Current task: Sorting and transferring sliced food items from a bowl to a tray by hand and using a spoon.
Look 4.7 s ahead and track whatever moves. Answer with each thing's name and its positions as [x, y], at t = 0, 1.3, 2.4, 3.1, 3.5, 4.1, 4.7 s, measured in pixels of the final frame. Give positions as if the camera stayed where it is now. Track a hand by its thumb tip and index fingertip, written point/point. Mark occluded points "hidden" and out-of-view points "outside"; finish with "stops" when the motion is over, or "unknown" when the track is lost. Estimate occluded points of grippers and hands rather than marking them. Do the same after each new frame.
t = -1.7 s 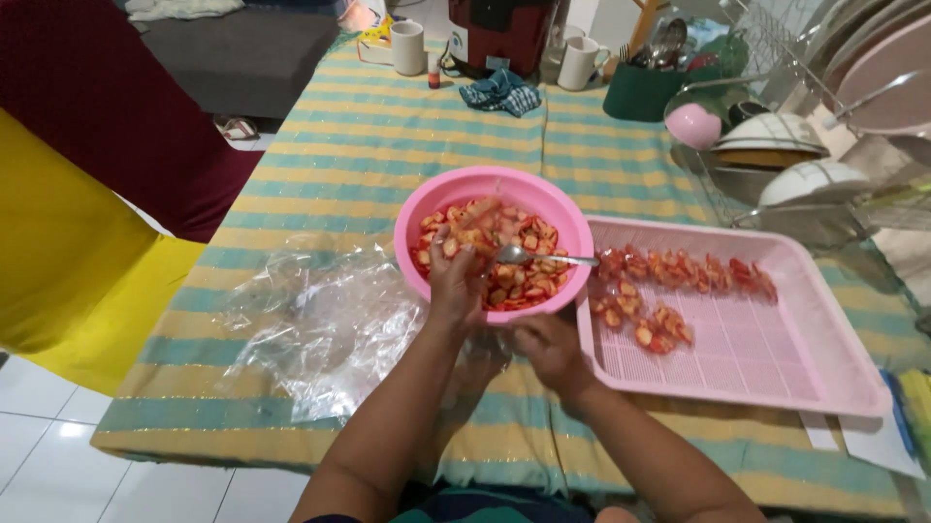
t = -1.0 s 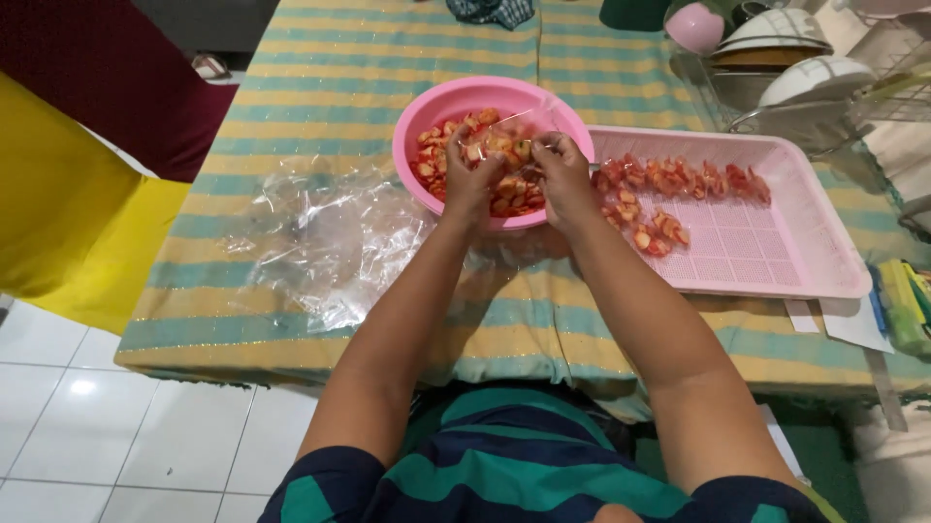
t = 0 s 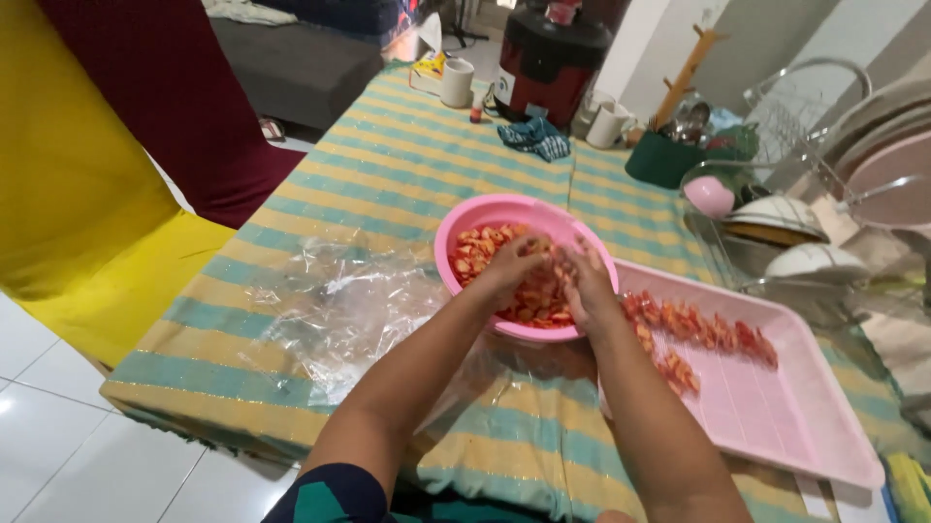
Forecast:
small clear plastic bag of red-edged slices: [554, 261] [538, 271] [553, 261] [552, 260] [550, 264] stops
left hand: [549, 254]/[545, 235] [539, 243]/[547, 237] [558, 275]/[553, 246] [553, 264]/[545, 237] [554, 273]/[547, 244] [549, 258]/[551, 252] [536, 251]/[546, 245]
right hand: [564, 245]/[578, 232] [532, 266]/[538, 245] [553, 266]/[564, 246] [556, 276]/[563, 244] [548, 272]/[562, 240] [555, 264]/[555, 256] [570, 259]/[567, 250]

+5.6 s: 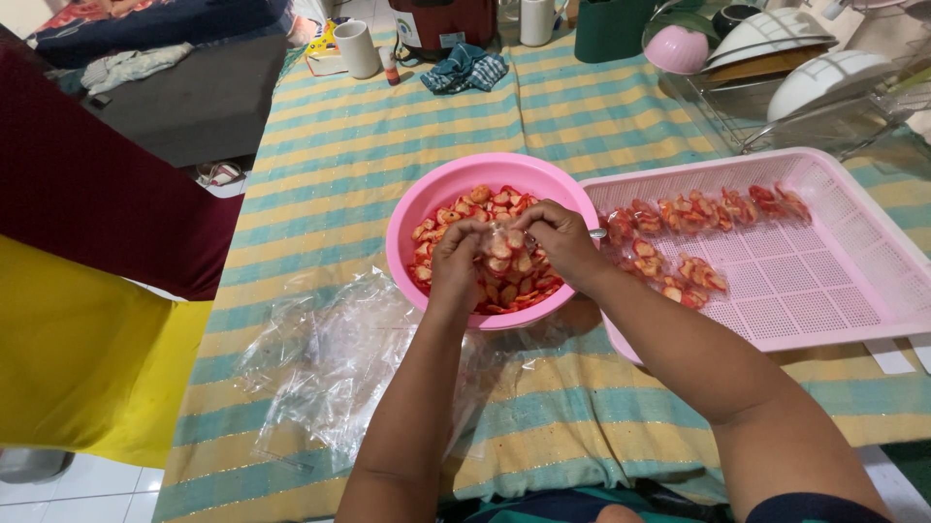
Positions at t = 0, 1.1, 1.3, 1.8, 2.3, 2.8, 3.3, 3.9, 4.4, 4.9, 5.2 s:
small clear plastic bag of red-edged slices: [503, 250] [514, 244] [513, 242] [491, 240] [594, 158] [725, 238] [683, 257] [709, 262] stops
small clear plastic bag: hidden hidden hidden hidden hidden hidden hidden hidden hidden [459, 301] [469, 268]
left hand: [477, 234]/[482, 222] [504, 245]/[483, 226] [502, 246]/[482, 225] [485, 239]/[466, 218] [472, 228]/[462, 215] [476, 232]/[468, 216] [477, 231]/[471, 216] [414, 221]/[416, 209] [312, 260]/[318, 231] [318, 258]/[316, 232] [411, 246]/[397, 217]
right hand: [527, 225]/[515, 224] [540, 221]/[524, 220] [542, 219]/[524, 215] [501, 266]/[487, 229] [588, 186]/[597, 152] [725, 240]/[738, 204] [688, 248]/[681, 237] [619, 305]/[604, 301] [454, 356]/[436, 353] [478, 314]/[481, 319] [504, 262]/[500, 284]

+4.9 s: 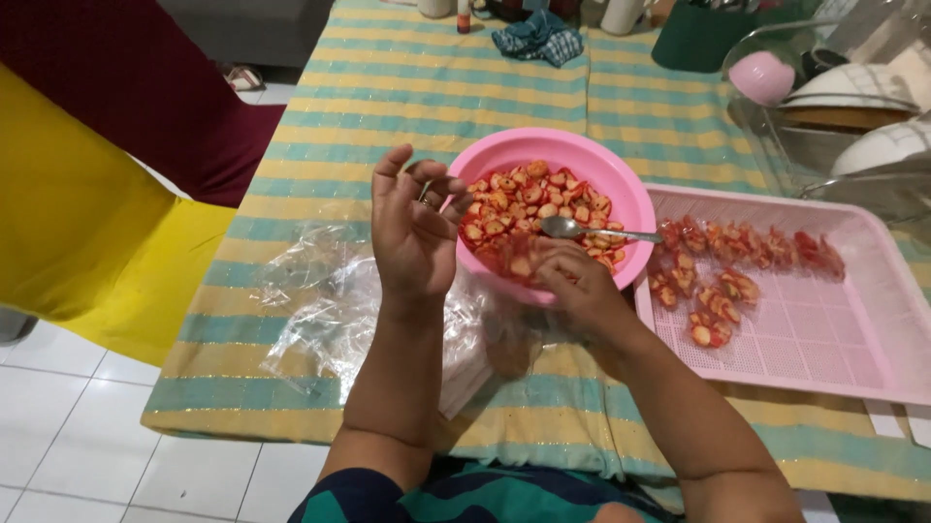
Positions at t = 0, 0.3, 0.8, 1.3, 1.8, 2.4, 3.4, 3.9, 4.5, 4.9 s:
small clear plastic bag: [512, 261] [542, 229] [582, 188] [568, 194] [595, 253] [611, 240] [597, 243] [594, 244] [605, 258] [599, 256]
left hand: [405, 178]/[406, 151] [495, 192]/[488, 159] [577, 228]/[555, 175] [559, 211]/[537, 166] [580, 271]/[595, 208] [590, 268]/[584, 267] [572, 263]/[562, 255] [574, 272]/[568, 261] [582, 265]/[582, 267] [573, 264]/[563, 258]
right hand: [529, 279]/[528, 284] [580, 233]/[568, 253] [643, 211]/[625, 215] [614, 228]/[620, 199] [632, 238]/[633, 214] [656, 228]/[662, 215] [619, 264]/[623, 224] [609, 261]/[615, 224] [641, 235]/[662, 192] [645, 232]/[659, 191]

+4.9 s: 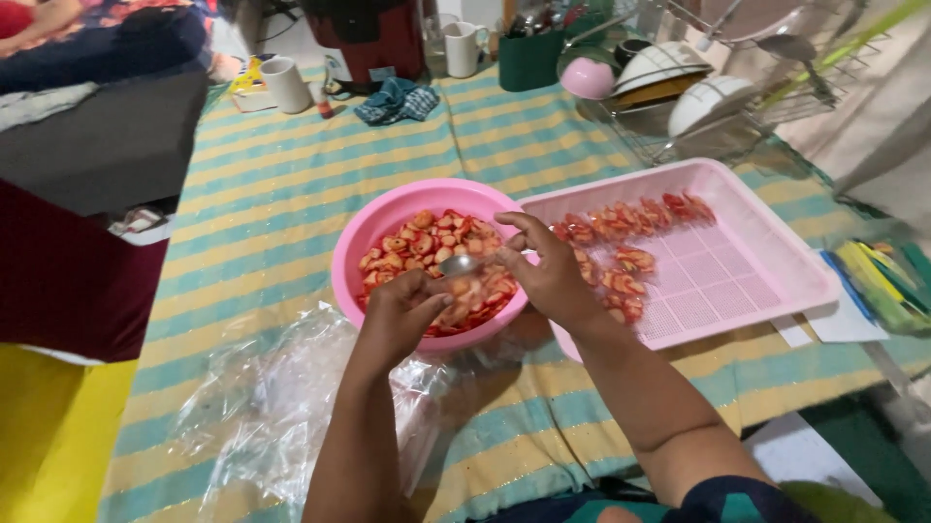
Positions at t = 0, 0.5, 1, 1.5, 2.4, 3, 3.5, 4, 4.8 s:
small clear plastic bag: [473, 288] [474, 280] [474, 284] [454, 265] [437, 261] stops
left hand: [457, 302]/[447, 299] [455, 296]/[443, 303] [460, 302]/[447, 304] [419, 263]/[394, 231] [383, 259]/[381, 232] [397, 264]/[395, 241] [398, 265]/[396, 242] [409, 264]/[408, 240] [398, 256]/[412, 239]
right hand: [499, 254]/[494, 216] [505, 259]/[508, 235] [496, 277]/[503, 238] [496, 263]/[503, 233] [475, 293]/[474, 251] [484, 286]/[470, 272] [477, 295]/[458, 275] [481, 290]/[460, 272] [483, 281]/[459, 261]

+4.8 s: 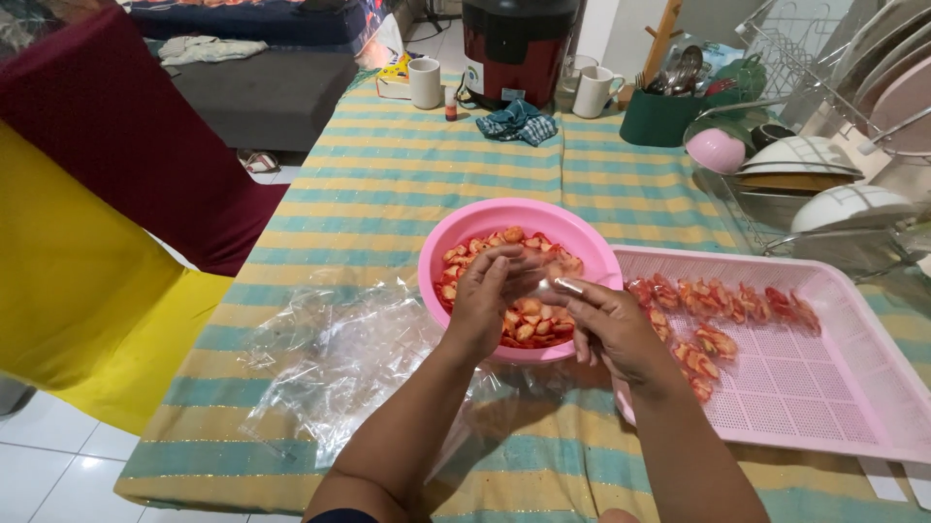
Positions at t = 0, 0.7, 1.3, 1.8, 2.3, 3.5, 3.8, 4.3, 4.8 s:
small clear plastic bag: [538, 276] [537, 278] [537, 290] [524, 288] [507, 287] [490, 394] [491, 396] [490, 398] [487, 406]
metal spoon: [578, 290] [578, 290] [578, 290] [578, 290] [578, 290] [503, 228] [475, 246] [526, 283] [545, 286]
left hand: [502, 257]/[518, 246] [506, 259]/[518, 257] [513, 266]/[524, 255] [516, 265]/[507, 240] [477, 258]/[470, 248] [475, 363]/[488, 353] [476, 366]/[488, 356] [477, 369]/[488, 360] [473, 368]/[480, 359]
right hand: [573, 305]/[556, 279] [572, 307]/[561, 286] [562, 316]/[549, 264] [526, 328]/[508, 288] [565, 349]/[541, 305] [534, 248]/[520, 242] [507, 256]/[506, 255] [543, 282]/[533, 285] [557, 285]/[551, 296]

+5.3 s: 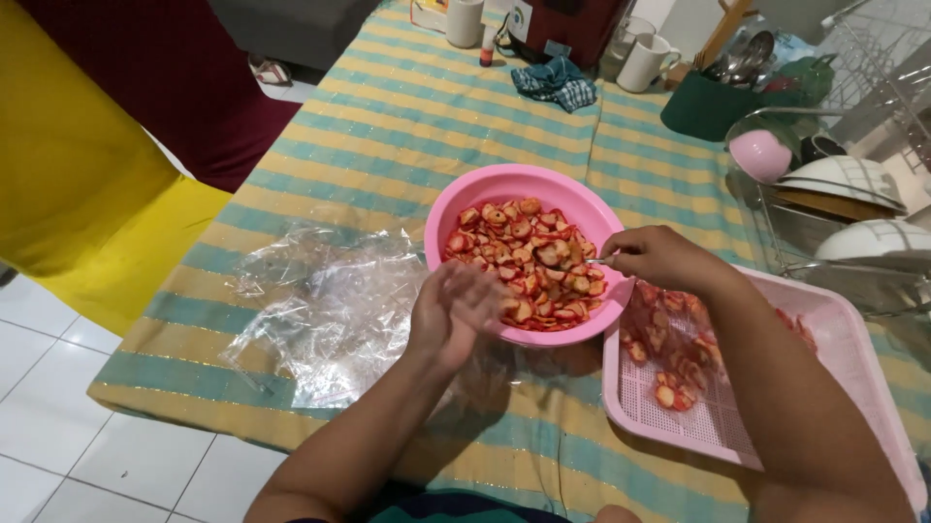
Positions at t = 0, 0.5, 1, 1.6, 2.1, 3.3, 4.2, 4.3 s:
small clear plastic bag: [473, 305] [506, 244] [527, 248] [504, 228] stops
metal spoon: [589, 261] [604, 259] [585, 232] [620, 207] [568, 280] [564, 264] [555, 283] [555, 283]
left hand: [447, 266]/[459, 268] [456, 226]/[464, 232] [498, 242]/[501, 243] [480, 240]/[483, 228] [474, 237]/[475, 240] [462, 233]/[469, 241] [458, 236]/[478, 232] [458, 234]/[478, 232]
right hand: [609, 262]/[598, 264] [640, 252]/[616, 256] [615, 228]/[607, 238] [656, 223]/[646, 221] [594, 284]/[586, 287] [580, 277]/[571, 264] [571, 287]/[559, 282] [569, 287]/[558, 283]

